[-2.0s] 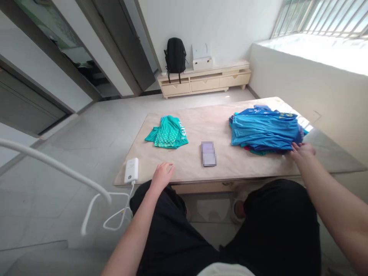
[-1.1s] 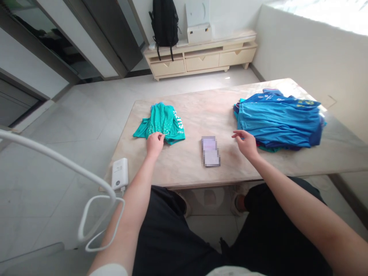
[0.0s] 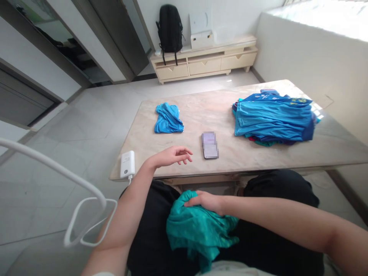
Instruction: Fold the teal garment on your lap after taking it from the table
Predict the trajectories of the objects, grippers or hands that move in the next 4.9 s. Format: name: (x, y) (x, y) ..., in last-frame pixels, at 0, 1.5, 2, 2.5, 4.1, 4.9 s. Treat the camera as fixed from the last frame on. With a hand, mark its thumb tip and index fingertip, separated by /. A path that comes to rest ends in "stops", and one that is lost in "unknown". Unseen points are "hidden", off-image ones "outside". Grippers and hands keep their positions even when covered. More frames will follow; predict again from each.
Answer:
teal patterned garment: (200, 227) (248, 240) (231, 237) (222, 226) (243, 256) (229, 255)
left hand: (191, 157)/(193, 156) (237, 233)/(241, 205) (220, 204)/(228, 192) (140, 196)/(155, 190) (240, 262)/(236, 243) (200, 227)/(205, 213)

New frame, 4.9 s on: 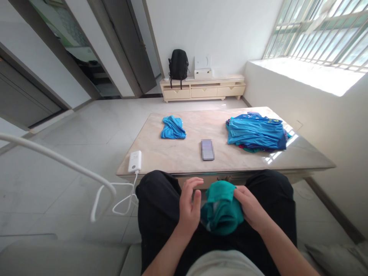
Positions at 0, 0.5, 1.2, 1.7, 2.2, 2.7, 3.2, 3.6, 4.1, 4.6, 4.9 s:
teal patterned garment: (222, 207) (231, 207) (228, 195) (225, 209) (220, 209) (223, 202) (223, 197) (222, 195) (215, 197) (219, 205) (219, 203)
left hand: (202, 190)/(205, 184) (220, 202)/(218, 191) (219, 195)/(224, 194) (228, 220)/(224, 196) (223, 202)/(223, 208) (203, 199)/(204, 204) (194, 195)/(196, 192) (187, 188)/(189, 186) (183, 181)/(182, 181) (179, 182)/(186, 194) (195, 183)/(207, 188)
right hand: (226, 187)/(224, 196) (235, 178)/(221, 192) (241, 185)/(244, 170) (229, 194)/(226, 193) (224, 209)/(217, 192) (246, 180)/(245, 181) (258, 172)/(258, 171) (261, 172)/(259, 172) (249, 189)/(247, 188) (251, 176)/(239, 188) (236, 179)/(223, 189)

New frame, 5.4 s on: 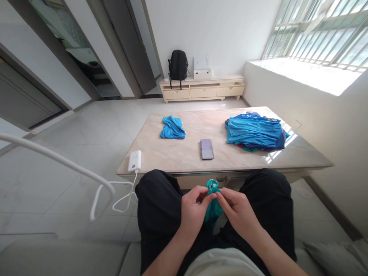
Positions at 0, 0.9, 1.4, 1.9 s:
teal patterned garment: (213, 204) (215, 210) (212, 202) (217, 191)
left hand: (215, 193)/(211, 197) (213, 197)/(215, 197) (204, 188)/(206, 186) (198, 178)/(201, 176)
right hand: (216, 194)/(221, 208) (222, 195)/(215, 175) (220, 188)/(219, 190) (224, 184)/(222, 185)

